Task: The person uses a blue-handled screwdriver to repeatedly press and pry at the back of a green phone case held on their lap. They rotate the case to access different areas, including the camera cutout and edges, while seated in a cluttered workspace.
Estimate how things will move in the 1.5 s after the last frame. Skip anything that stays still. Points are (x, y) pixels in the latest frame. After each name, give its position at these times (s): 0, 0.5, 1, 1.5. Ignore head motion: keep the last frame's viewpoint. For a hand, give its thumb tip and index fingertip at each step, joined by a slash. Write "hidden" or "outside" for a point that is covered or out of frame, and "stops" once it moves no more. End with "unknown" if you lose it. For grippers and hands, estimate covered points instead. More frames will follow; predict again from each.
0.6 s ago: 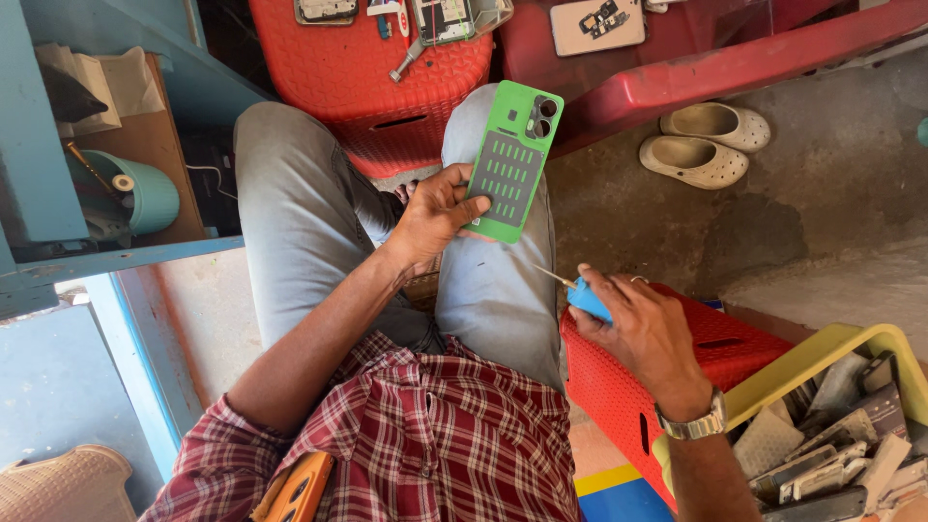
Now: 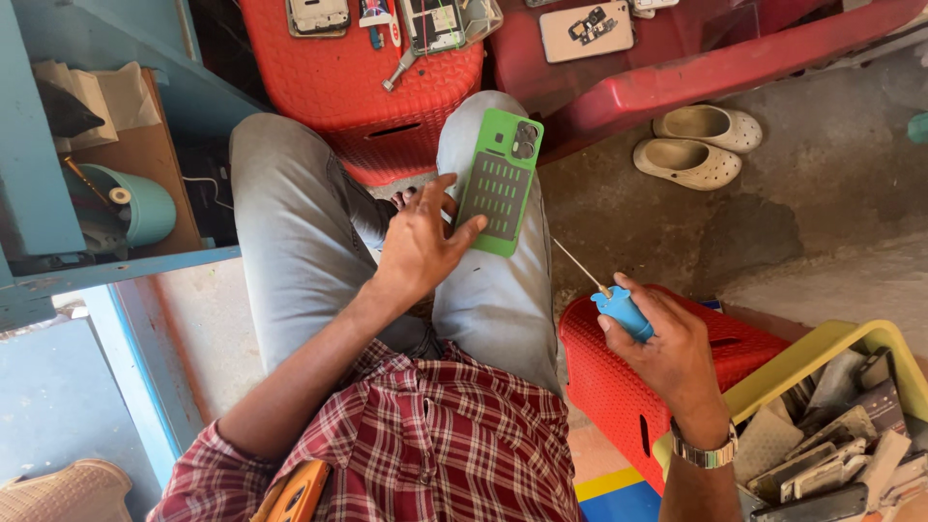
blue-handled screwdriver: (621, 310) (595, 344) (633, 351) (630, 317)
left hand: (484, 220)/(453, 172) (481, 318)/(484, 304) (402, 285)/(386, 301) (431, 218)/(397, 228)
right hand: (604, 320)/(620, 273) (582, 367)/(581, 306) (619, 377)/(616, 321) (612, 330)/(619, 282)

